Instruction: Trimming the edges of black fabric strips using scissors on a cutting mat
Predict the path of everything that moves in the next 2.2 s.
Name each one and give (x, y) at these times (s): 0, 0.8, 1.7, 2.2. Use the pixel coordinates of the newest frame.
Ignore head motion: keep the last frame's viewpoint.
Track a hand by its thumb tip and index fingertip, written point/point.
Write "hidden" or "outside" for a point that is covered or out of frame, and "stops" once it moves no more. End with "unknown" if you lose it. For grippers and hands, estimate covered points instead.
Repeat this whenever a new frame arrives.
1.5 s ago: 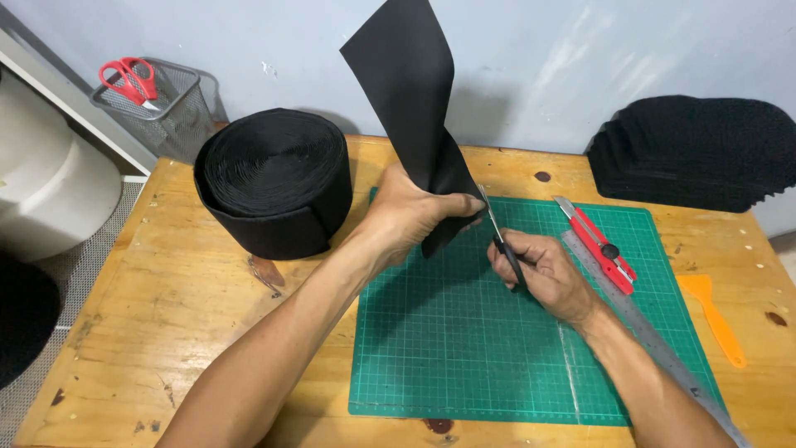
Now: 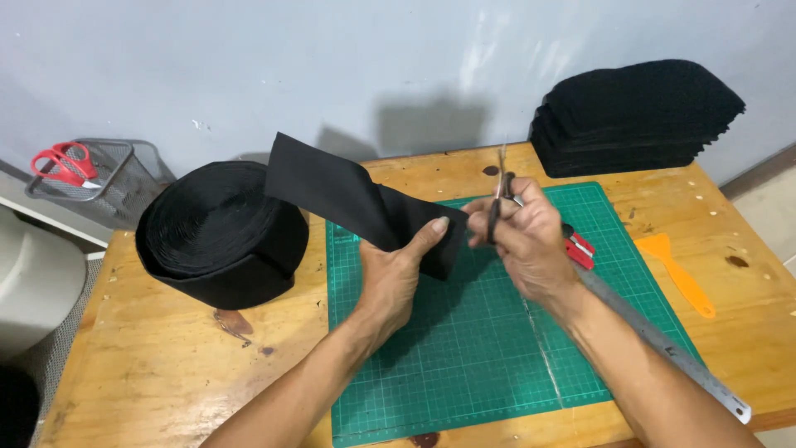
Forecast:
black fabric strip: (367, 205) (425, 283) (408, 296) (412, 312)
black-handled scissors: (500, 197) (472, 205) (454, 224) (443, 234)
left hand: (448, 224)/(418, 203) (432, 227)/(419, 223) (433, 235)/(419, 225) (433, 233)/(429, 236)
right hand: (469, 216)/(499, 189) (455, 232)/(475, 208) (433, 248)/(452, 232) (432, 260)/(454, 243)

